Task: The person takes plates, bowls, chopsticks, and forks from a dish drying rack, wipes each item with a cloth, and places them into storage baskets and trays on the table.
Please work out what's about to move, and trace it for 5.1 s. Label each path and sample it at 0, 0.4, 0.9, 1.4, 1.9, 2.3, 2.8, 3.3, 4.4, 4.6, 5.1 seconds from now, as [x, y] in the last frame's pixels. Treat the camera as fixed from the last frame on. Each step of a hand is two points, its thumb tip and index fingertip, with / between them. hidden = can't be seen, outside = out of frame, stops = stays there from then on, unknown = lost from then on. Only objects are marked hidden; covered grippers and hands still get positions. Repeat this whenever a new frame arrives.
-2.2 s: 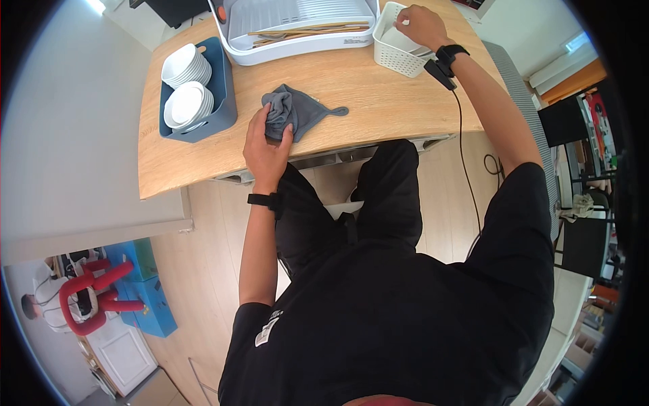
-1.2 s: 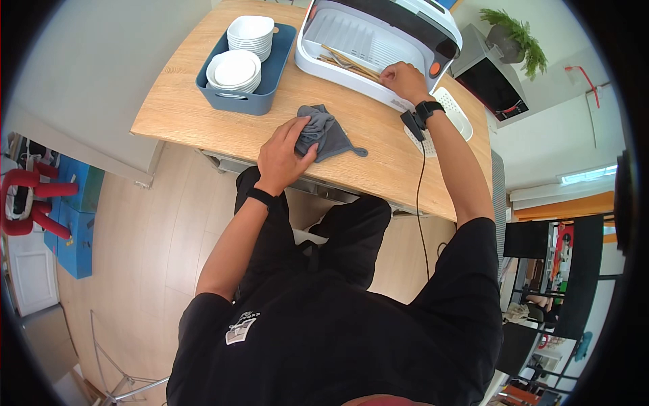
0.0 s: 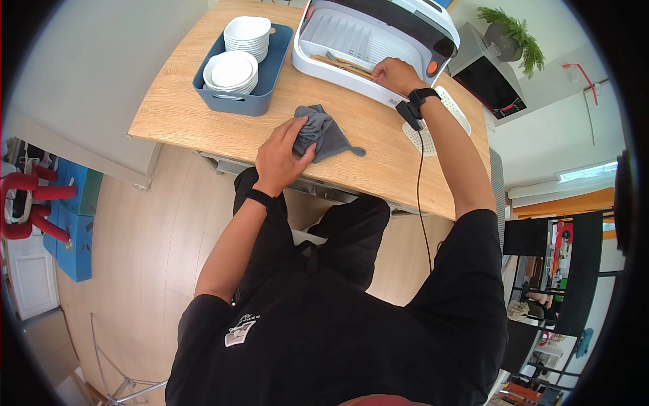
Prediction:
gray cloth: [319, 133] [320, 133] [318, 133] [318, 133] [317, 135] [314, 134] [345, 154] [353, 161] [339, 133] stops
pair of wooden chopsticks: hidden hidden hidden [344, 69] [349, 66] [351, 114] [334, 132] [331, 141] [314, 118] [317, 120] [318, 123]
left hand: [312, 145]/[306, 119] [312, 145]/[306, 120] [312, 145]/[305, 119] [313, 144]/[304, 119] [307, 138]/[296, 116] [300, 130]/[287, 112] [317, 135]/[318, 136] [336, 142]/[333, 136] [319, 125]/[316, 115] stops
right hand: [378, 79]/[376, 77] [378, 80]/[375, 78] [376, 86]/[376, 82] [375, 87]/[377, 80] [381, 81]/[378, 74] [383, 93]/[378, 88] [344, 108]/[340, 106] [331, 117]/[324, 117] [346, 282]/[370, 274] [359, 323]/[386, 312] [359, 345]/[384, 337]

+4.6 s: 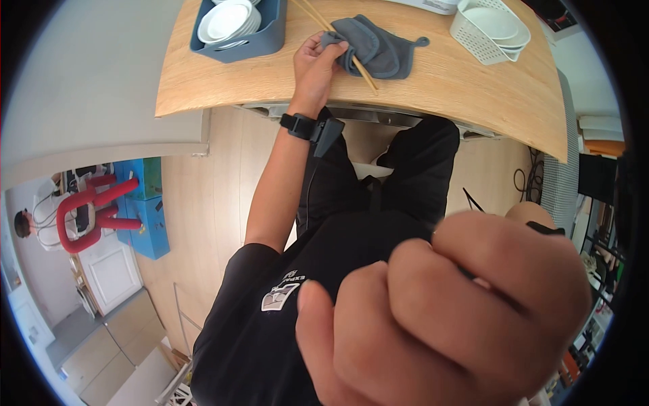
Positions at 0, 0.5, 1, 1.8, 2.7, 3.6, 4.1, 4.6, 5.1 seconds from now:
pair of wooden chopsticks: [338, 38] [341, 40] [339, 42] [333, 37] [337, 42] [377, 79] [370, 72] stops
right hand: [389, 299]/[426, 289] [393, 323]/[423, 319] [348, 277]/[373, 267] [374, 112]/[376, 86] [376, 98]/[377, 84] [416, 129]/[413, 114] [418, 201]/[452, 207] [363, 245]/[393, 244] [323, 254]/[346, 246]

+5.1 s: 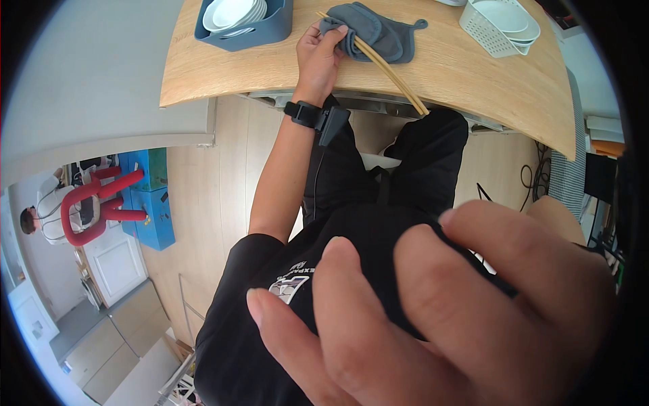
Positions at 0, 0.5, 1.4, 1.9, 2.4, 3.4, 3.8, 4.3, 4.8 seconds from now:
right hand: [331, 246]/[355, 238] [335, 252]/[353, 240] [356, 250]/[368, 232] [322, 255]/[325, 235] [380, 219]/[372, 192] [375, 254]/[392, 242] [392, 235]/[399, 223] [405, 130]/[407, 101] [409, 102]/[405, 92]

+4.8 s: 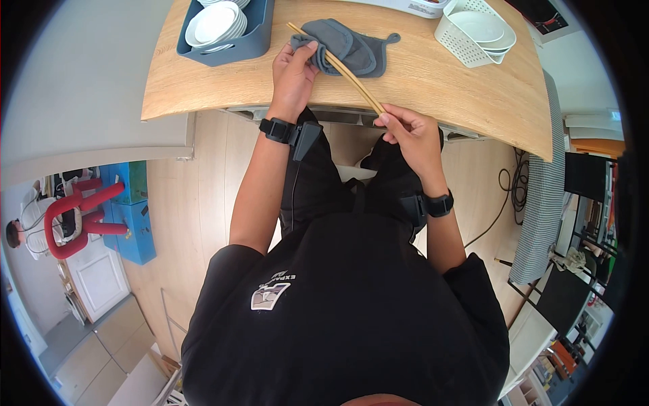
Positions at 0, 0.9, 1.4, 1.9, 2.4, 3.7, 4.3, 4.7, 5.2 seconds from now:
gray cloth: [343, 48] [347, 48] [350, 50] [360, 54] [353, 47] stops
pair of wooden chopsticks: [347, 72] [379, 106] [384, 72] [337, 47] [367, 71] [505, 46] [502, 55] stops
left hand: [313, 43]/[313, 37] [314, 43]/[315, 36] [313, 45]/[315, 38] [329, 52]/[327, 40] [320, 44]/[319, 39] [319, 47]/[315, 35] stops
right hand: [384, 116]/[380, 105] [418, 158]/[413, 145] [422, 132]/[418, 117] [370, 97]/[369, 85] [405, 121]/[402, 116] [529, 67]/[528, 61] [497, 81]/[501, 77] [422, 18]/[426, 17] outside

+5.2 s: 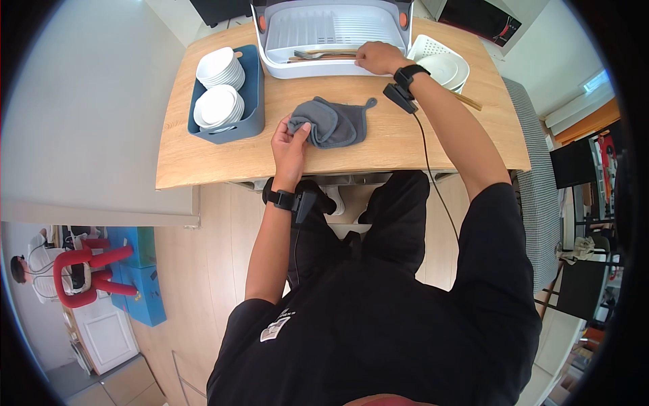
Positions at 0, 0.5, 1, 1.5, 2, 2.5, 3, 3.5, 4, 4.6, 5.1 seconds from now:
pair of wooden chopsticks: hidden [330, 53] [333, 55] [340, 42] [363, 80] [352, 136] [337, 133] [324, 131] [317, 132] [340, 145] [341, 147]
right hand: [358, 60]/[362, 60] [357, 62]/[357, 59] [357, 63]/[357, 57] [359, 48]/[358, 42] [338, 82]/[331, 84] [357, 132]/[348, 134] [368, 136]/[354, 140] [361, 149]/[356, 143] [349, 163]/[343, 148] [380, 174]/[373, 161] [380, 173]/[375, 163]

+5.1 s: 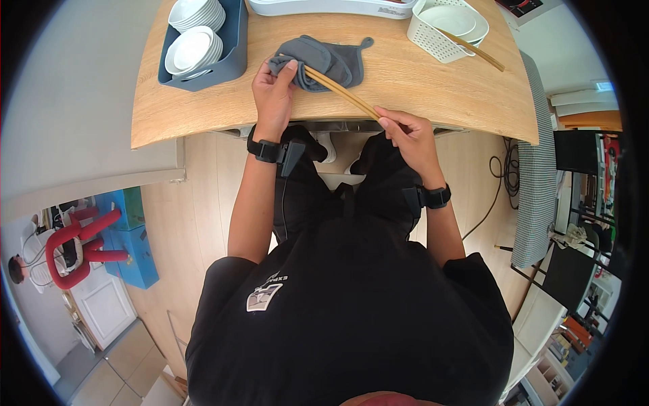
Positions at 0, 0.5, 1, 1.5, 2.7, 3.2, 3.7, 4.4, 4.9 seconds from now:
pair of wooden chopsticks: [337, 88] [311, 75] [312, 76] [280, 41] [340, 86] [438, 62] [488, 39] [473, 42] [466, 38]
right hand: [382, 121]/[376, 109] [355, 113]/[353, 97] [364, 122]/[365, 109] [319, 89]/[321, 81] [401, 124]/[401, 113] [500, 117]/[500, 108] [533, 76]/[536, 72] [508, 62]/[510, 56] [499, 64]/[502, 58]

